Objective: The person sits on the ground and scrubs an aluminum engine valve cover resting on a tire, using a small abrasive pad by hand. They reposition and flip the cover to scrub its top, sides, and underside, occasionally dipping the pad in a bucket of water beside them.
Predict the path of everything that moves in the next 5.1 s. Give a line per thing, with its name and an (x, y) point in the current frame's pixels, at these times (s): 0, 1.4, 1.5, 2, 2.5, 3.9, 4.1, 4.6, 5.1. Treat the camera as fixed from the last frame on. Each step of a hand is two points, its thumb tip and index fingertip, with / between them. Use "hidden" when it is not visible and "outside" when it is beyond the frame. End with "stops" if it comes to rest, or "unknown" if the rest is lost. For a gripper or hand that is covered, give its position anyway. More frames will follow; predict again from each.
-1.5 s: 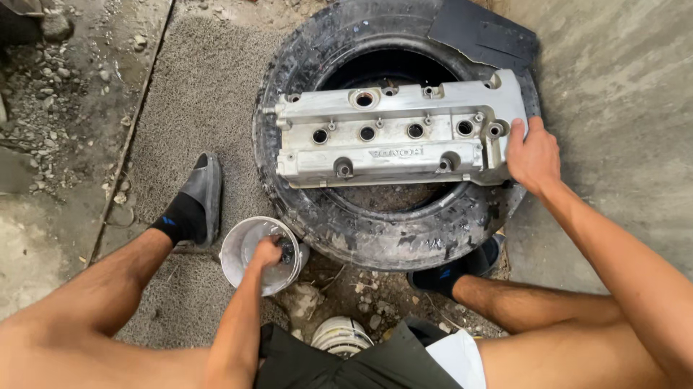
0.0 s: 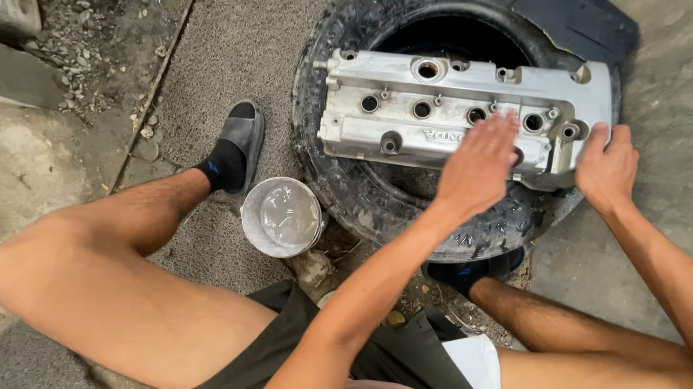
small folded black sandpaper piece: hidden (533, 135) (540, 141) hidden hidden hidden hidden (384, 66) (505, 124)
left hand: (507, 152)/(508, 113) (517, 157)/(520, 113) (521, 160)/(543, 120) (478, 166)/(495, 134) (414, 150)/(413, 112) (429, 78)/(441, 61) (428, 80)/(437, 56) (381, 50)/(381, 47) (461, 124)/(456, 113)
right hand: (601, 125)/(603, 138) (600, 125)/(603, 136) (600, 125)/(602, 138) (599, 128)/(602, 138) (599, 129)/(601, 143) (598, 123)/(602, 132) (597, 123)/(600, 133) (596, 121)/(611, 124) (520, 114)/(523, 122)

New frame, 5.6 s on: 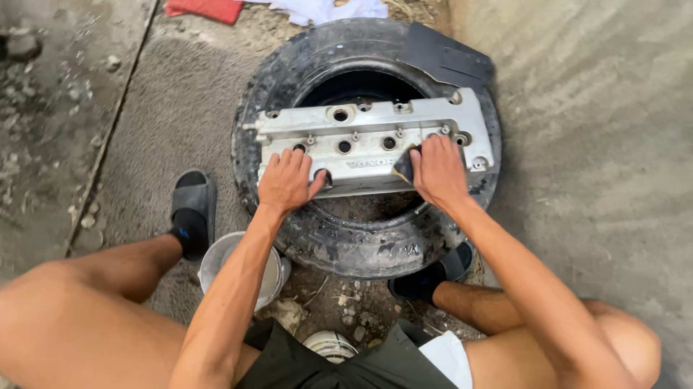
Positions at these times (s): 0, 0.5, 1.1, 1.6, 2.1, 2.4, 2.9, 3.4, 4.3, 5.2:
silver aluminum valve cover: (375, 146) (375, 142) (383, 110) (383, 96) (374, 97) (376, 94) (375, 84) (375, 88) (374, 89) (369, 91)
small folded black sandpaper piece: (406, 165) (405, 144) (409, 44) (329, 105) (318, 105) (323, 118) (320, 95) (328, 122) hidden hidden
left hand: (323, 172)/(304, 168) (317, 154)/(304, 149) (305, 73)/(288, 86) (288, 49)/(284, 71) (281, 59)/(274, 72) (266, 60)/(263, 74) (266, 48)/(261, 64) stops
right hand: (412, 155)/(423, 152) (418, 128)/(426, 131) (412, 34)/(434, 44) (317, 97)/(323, 90) (310, 100)/(311, 92) (310, 103)/(314, 98) (309, 95)/(311, 91) (319, 119)/(320, 114) (297, 123)/(299, 117) (405, 118)/(416, 87)

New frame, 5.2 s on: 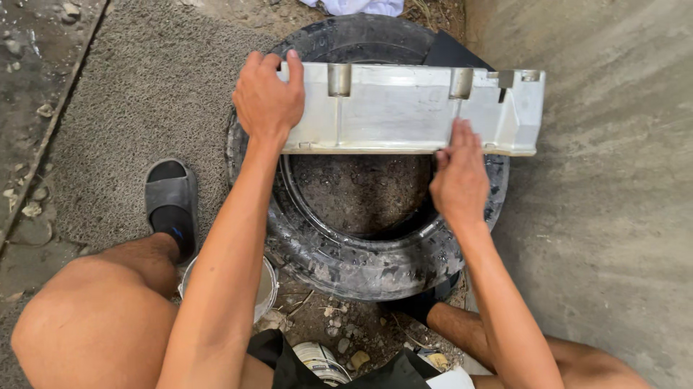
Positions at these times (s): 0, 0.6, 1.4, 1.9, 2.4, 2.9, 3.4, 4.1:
silver aluminum valve cover: (401, 109) (400, 115) (399, 115) (400, 119) stops
small folded black sandpaper piece: hidden (483, 143) (483, 126) (471, 126) (459, 143) (469, 154) (362, 159) (359, 159)
left hand: (293, 53)/(282, 67) (293, 60)/(283, 72) (294, 61)/(282, 74) (294, 64)/(284, 77) (297, 68)/(285, 80) stops
right hand: (442, 149)/(461, 119) (483, 131)/(484, 123) (471, 117)/(476, 113) (464, 124)/(467, 120) (459, 143)/(461, 142) (474, 161)/(465, 155) (381, 171)/(370, 160) (380, 166)/(365, 159)

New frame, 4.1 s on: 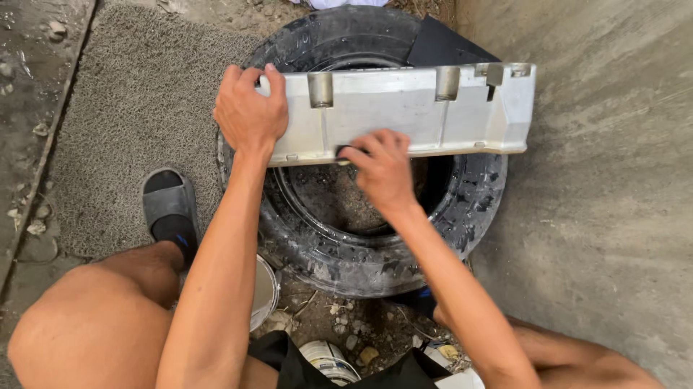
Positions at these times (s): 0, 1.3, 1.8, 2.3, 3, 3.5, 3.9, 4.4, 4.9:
silver aluminum valve cover: (387, 113) (385, 109) (383, 97) (379, 99) (379, 94) (386, 96) (387, 107) (379, 103) (386, 92)
small folded black sandpaper piece: (345, 155) (295, 143) (241, 139) (260, 138) (402, 141) (319, 144) (460, 137) (505, 126) (429, 125)
left hand: (271, 68)/(263, 78) (278, 57)/(277, 65) (274, 45)/(276, 59) (277, 46)/(277, 58) (271, 45)/(266, 51) (283, 47)/(270, 54) (283, 56)/(272, 67) (280, 53)/(268, 60) (281, 42)/(268, 49)
right hand: (368, 161)/(352, 154) (311, 153)/(296, 146) (261, 146)/(248, 140) (280, 148)/(263, 142) (418, 148)/(397, 141) (332, 157)/(321, 142) (460, 151)/(457, 136) (505, 139)/(510, 124) (430, 136)/(431, 130)

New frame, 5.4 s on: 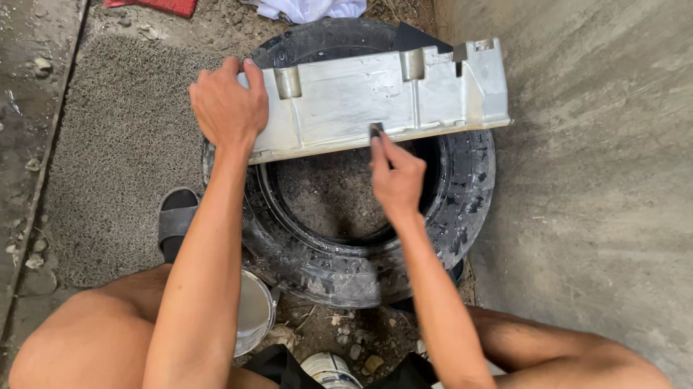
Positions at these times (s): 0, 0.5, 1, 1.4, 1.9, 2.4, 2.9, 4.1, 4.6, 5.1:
small folded black sandpaper piece: (377, 132) (424, 129) (414, 128) (394, 132) (390, 129) (387, 131) (370, 137) (394, 142) (281, 155) (442, 132)
right hand: (386, 139)/(387, 130) (401, 139)/(404, 127) (405, 143)/(405, 131) (399, 137)/(404, 128) (394, 135)/(397, 123) (392, 140)/(396, 129) (376, 149)/(380, 136) (390, 154)/(394, 143) (282, 169)/(282, 153) (439, 137)/(442, 127)

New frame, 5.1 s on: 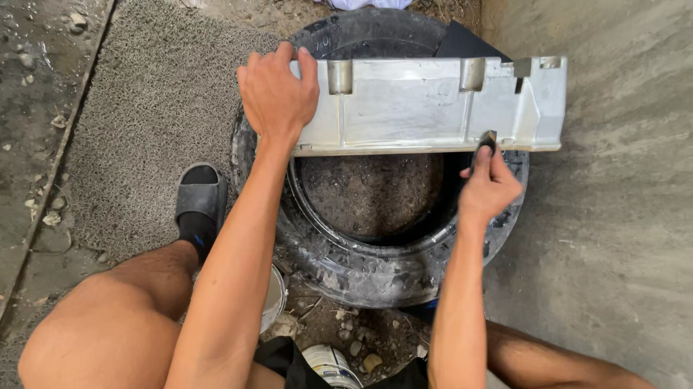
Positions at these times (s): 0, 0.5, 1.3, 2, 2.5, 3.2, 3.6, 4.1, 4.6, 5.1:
small folded black sandpaper piece: (486, 143) (445, 144) (453, 138) (453, 139) (441, 138) (440, 182) (491, 172) (493, 171) (454, 163) (451, 159)
right hand: (482, 147)/(487, 137) (432, 152)/(437, 137) (443, 146)/(450, 136) (443, 151)/(448, 138) (433, 154)/(438, 142) (453, 174)/(435, 175) (504, 171)/(495, 169) (486, 161)/(484, 159) (447, 144)/(448, 149) (445, 141)/(441, 148)

